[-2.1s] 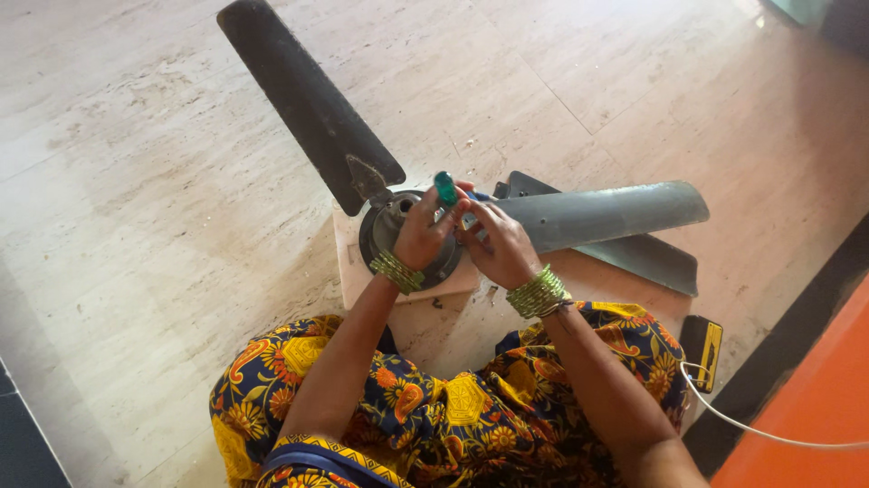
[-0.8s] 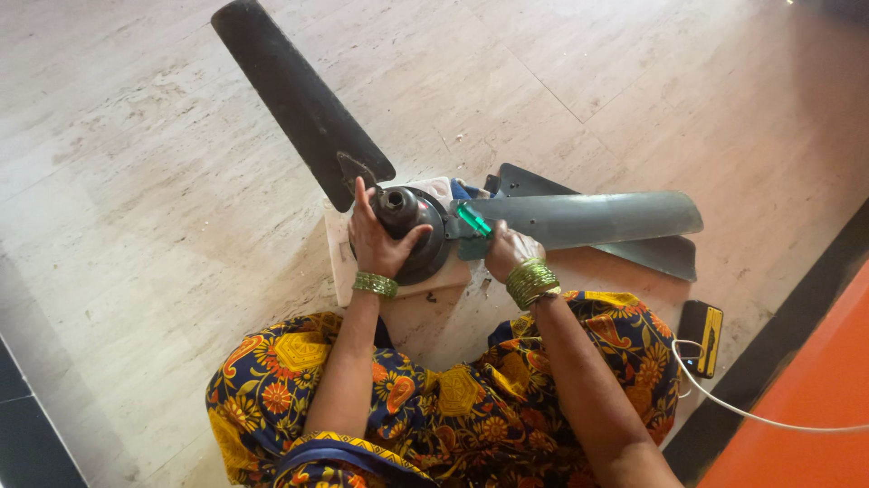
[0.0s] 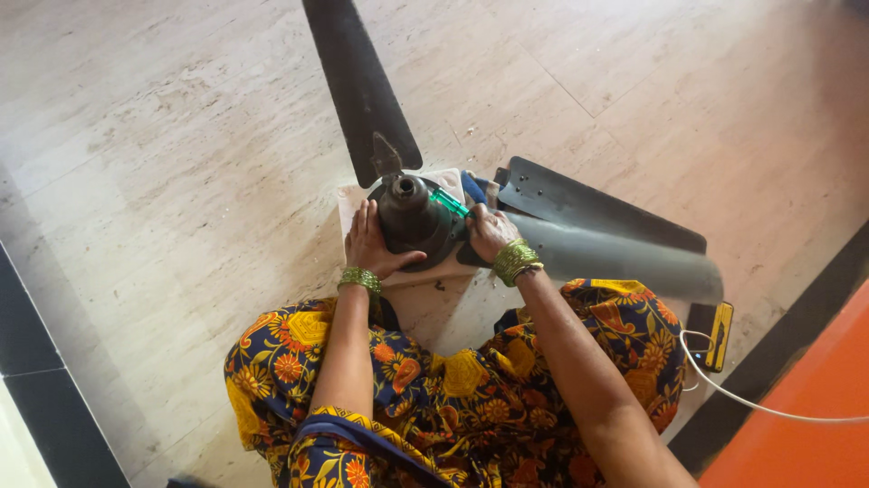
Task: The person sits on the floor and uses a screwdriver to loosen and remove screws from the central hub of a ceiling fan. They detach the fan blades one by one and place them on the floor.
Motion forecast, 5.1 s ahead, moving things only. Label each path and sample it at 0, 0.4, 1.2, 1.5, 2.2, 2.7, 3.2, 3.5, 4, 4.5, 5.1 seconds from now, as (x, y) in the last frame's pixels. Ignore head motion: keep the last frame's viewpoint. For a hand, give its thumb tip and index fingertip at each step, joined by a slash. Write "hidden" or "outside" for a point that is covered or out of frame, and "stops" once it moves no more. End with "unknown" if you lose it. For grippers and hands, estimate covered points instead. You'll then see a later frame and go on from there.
green-handled screwdriver: (455, 206) (456, 206) (484, 185) (478, 188) stops
grey fan blade: (600, 258) (597, 271) (568, 245) stops
right hand: (468, 220)/(475, 215) (469, 219)/(476, 212) (473, 196)/(482, 177) (469, 200)/(474, 180) (471, 202)/(473, 181) (468, 200)/(470, 181) (468, 202)/(469, 186) (469, 203)/(471, 184) stops

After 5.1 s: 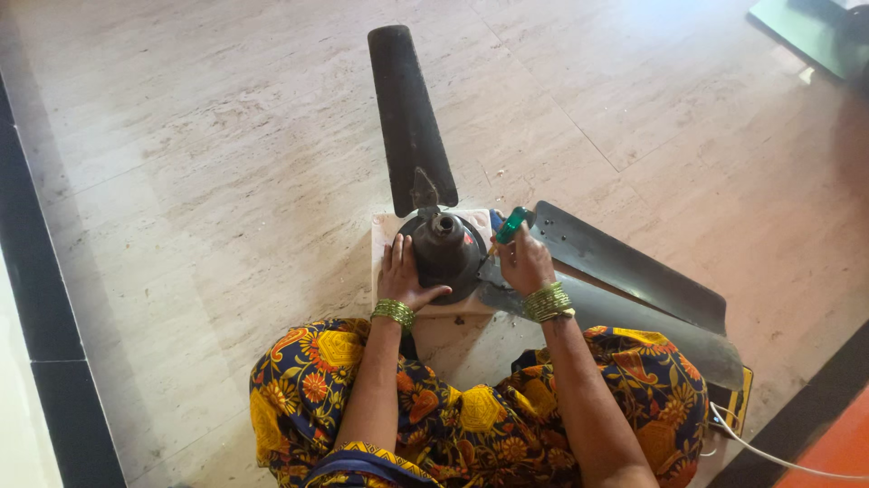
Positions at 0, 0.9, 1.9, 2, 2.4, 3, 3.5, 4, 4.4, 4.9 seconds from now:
green-handled screwdriver: (508, 230) (492, 236) (488, 244) (489, 242) (495, 240) (498, 239) (497, 236) (498, 235) stops
left hand: (450, 293)/(403, 235) (450, 287)/(405, 227) (501, 248)/(492, 227) (503, 247)/(494, 228) (501, 248)/(497, 227) (505, 247)/(498, 232) (502, 246)/(495, 231) (504, 246)/(493, 231) (503, 245)/(497, 229) (501, 246)/(497, 225)
right hand: (500, 241)/(510, 224) (488, 249)/(487, 239) (489, 252)/(491, 236) (490, 251)/(491, 236) (493, 253)/(489, 242) (492, 252)/(495, 238) stops

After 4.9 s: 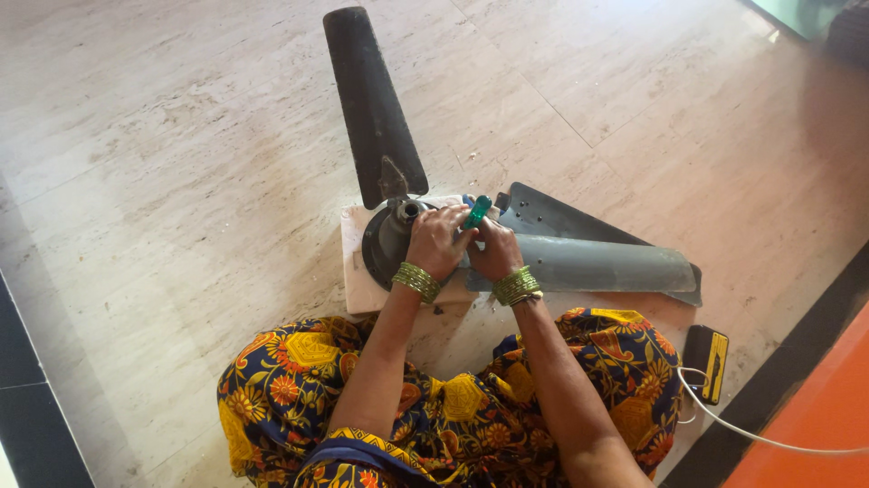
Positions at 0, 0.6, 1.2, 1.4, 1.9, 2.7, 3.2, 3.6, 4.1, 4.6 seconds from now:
green-handled screwdriver: (475, 216) (475, 219) (472, 221) (470, 220) (485, 223) (472, 225) (467, 224) (465, 215) (380, 271) (378, 287)
grey fan blade: (582, 266) (582, 266) (582, 266) (582, 266) (582, 266) (582, 266) (582, 266) (582, 266) (582, 266) (556, 261)
left hand: (474, 231)/(470, 209) (477, 230)/(471, 213) (481, 232)/(469, 213) (480, 232)/(467, 212) (477, 238)/(481, 220) (480, 233)/(467, 221) (478, 231)/(468, 215) (475, 223)/(462, 201) (383, 265)/(392, 267) (388, 271)/(388, 279)
right hand: (471, 235)/(469, 224) (466, 236)/(469, 225) (465, 237)/(470, 217) (463, 236)/(468, 223) (471, 237)/(468, 231) (464, 239)/(461, 229) (470, 242)/(468, 233) (466, 243)/(468, 240) (457, 246)/(457, 242) (476, 235)/(490, 226)

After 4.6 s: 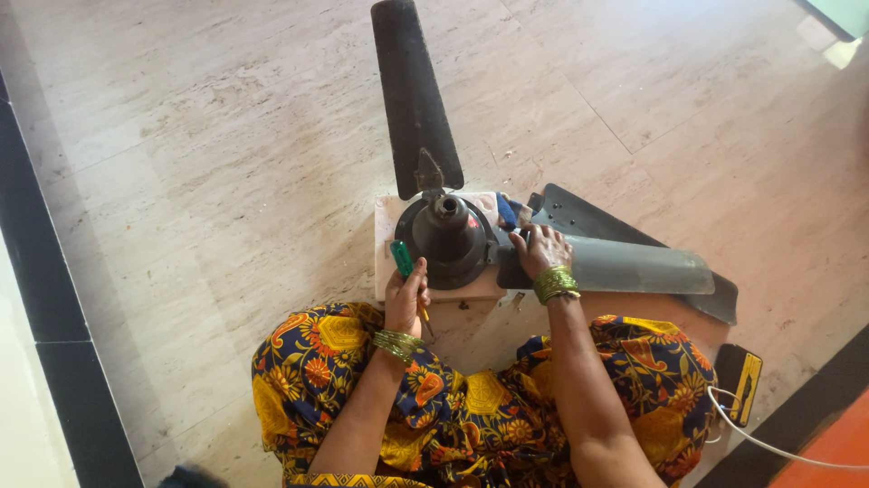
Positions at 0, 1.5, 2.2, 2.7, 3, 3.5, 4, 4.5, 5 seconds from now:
green-handled screwdriver: (410, 278) (458, 289) (458, 288) (464, 289) (467, 275) (530, 230) (513, 234) stops
grey fan blade: (606, 266) (668, 363) (673, 355) (673, 351) (658, 343) stops
left hand: (421, 263)/(420, 272) (472, 294)/(479, 292) (474, 297)/(474, 290) (478, 290)/(476, 289) (450, 279)/(461, 265) (439, 265)/(443, 256) (464, 282)/(464, 272) stops
right hand: (510, 234)/(524, 226) (537, 251)/(548, 258) (485, 255)/(489, 251) (488, 251)/(490, 246) (474, 271)/(467, 254) (541, 205)/(546, 193) (522, 220)/(528, 212) stops

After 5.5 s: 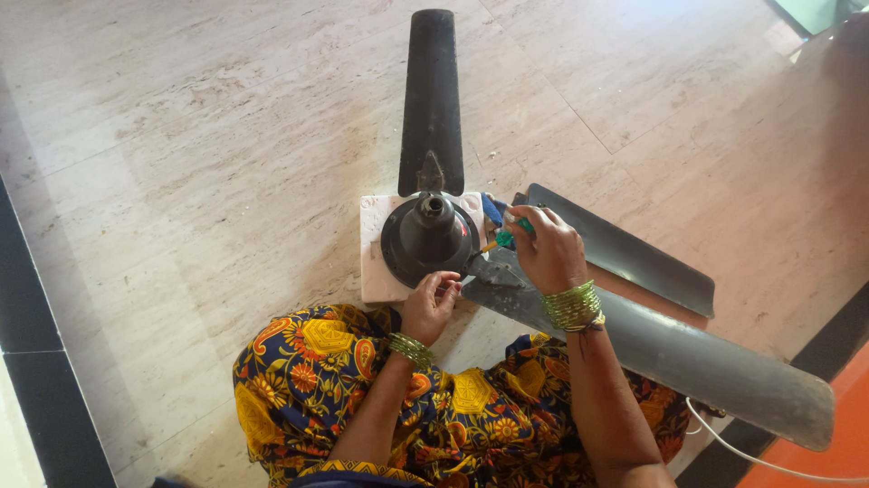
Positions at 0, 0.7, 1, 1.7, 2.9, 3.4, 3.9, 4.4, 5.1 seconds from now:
green-handled screwdriver: (502, 239) (496, 236) (497, 232) (490, 228) (488, 226) (489, 225) (490, 228) (485, 228) (479, 235)
left hand: (458, 285)/(456, 277) (473, 251)/(473, 233) (495, 242)/(495, 217) (493, 241)/(489, 217) (487, 239)/(485, 215) (487, 239)/(487, 220) (486, 239)/(490, 216) (486, 241)/(486, 221) (484, 241)/(485, 222)
right hand: (510, 221)/(514, 210) (505, 224)/(502, 201) (500, 229)/(496, 202) (493, 227)/(491, 202) (495, 228)/(487, 203) (485, 224)/(489, 204) (487, 224)/(490, 207) (486, 229)/(486, 207) (490, 229)/(480, 216)

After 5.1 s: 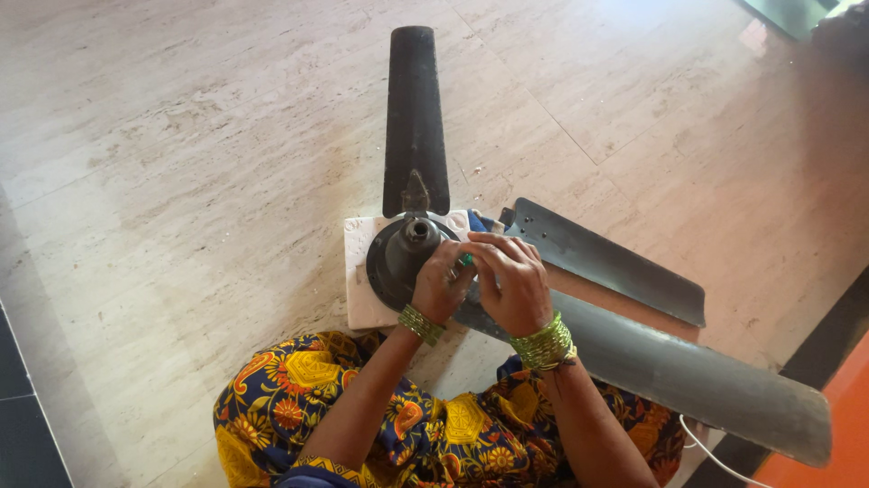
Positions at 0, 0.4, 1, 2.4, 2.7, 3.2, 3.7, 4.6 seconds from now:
green-handled screwdriver: (466, 260) (471, 254) (480, 254) (477, 251) (468, 249) (417, 258) stops
left hand: (472, 265)/(472, 245) (478, 266)/(474, 247) (480, 265)/(478, 248) (479, 264)/(476, 247) (480, 258)/(468, 249) (435, 265)/(427, 254) (440, 271)/(432, 261) (433, 265)/(428, 259)
right hand: (476, 257)/(466, 244) (473, 254)/(471, 238) (476, 253)/(481, 237) (476, 259)/(484, 219) (476, 287)/(483, 245) (463, 272)/(476, 267) (469, 272)/(474, 261) (466, 277)/(469, 267)

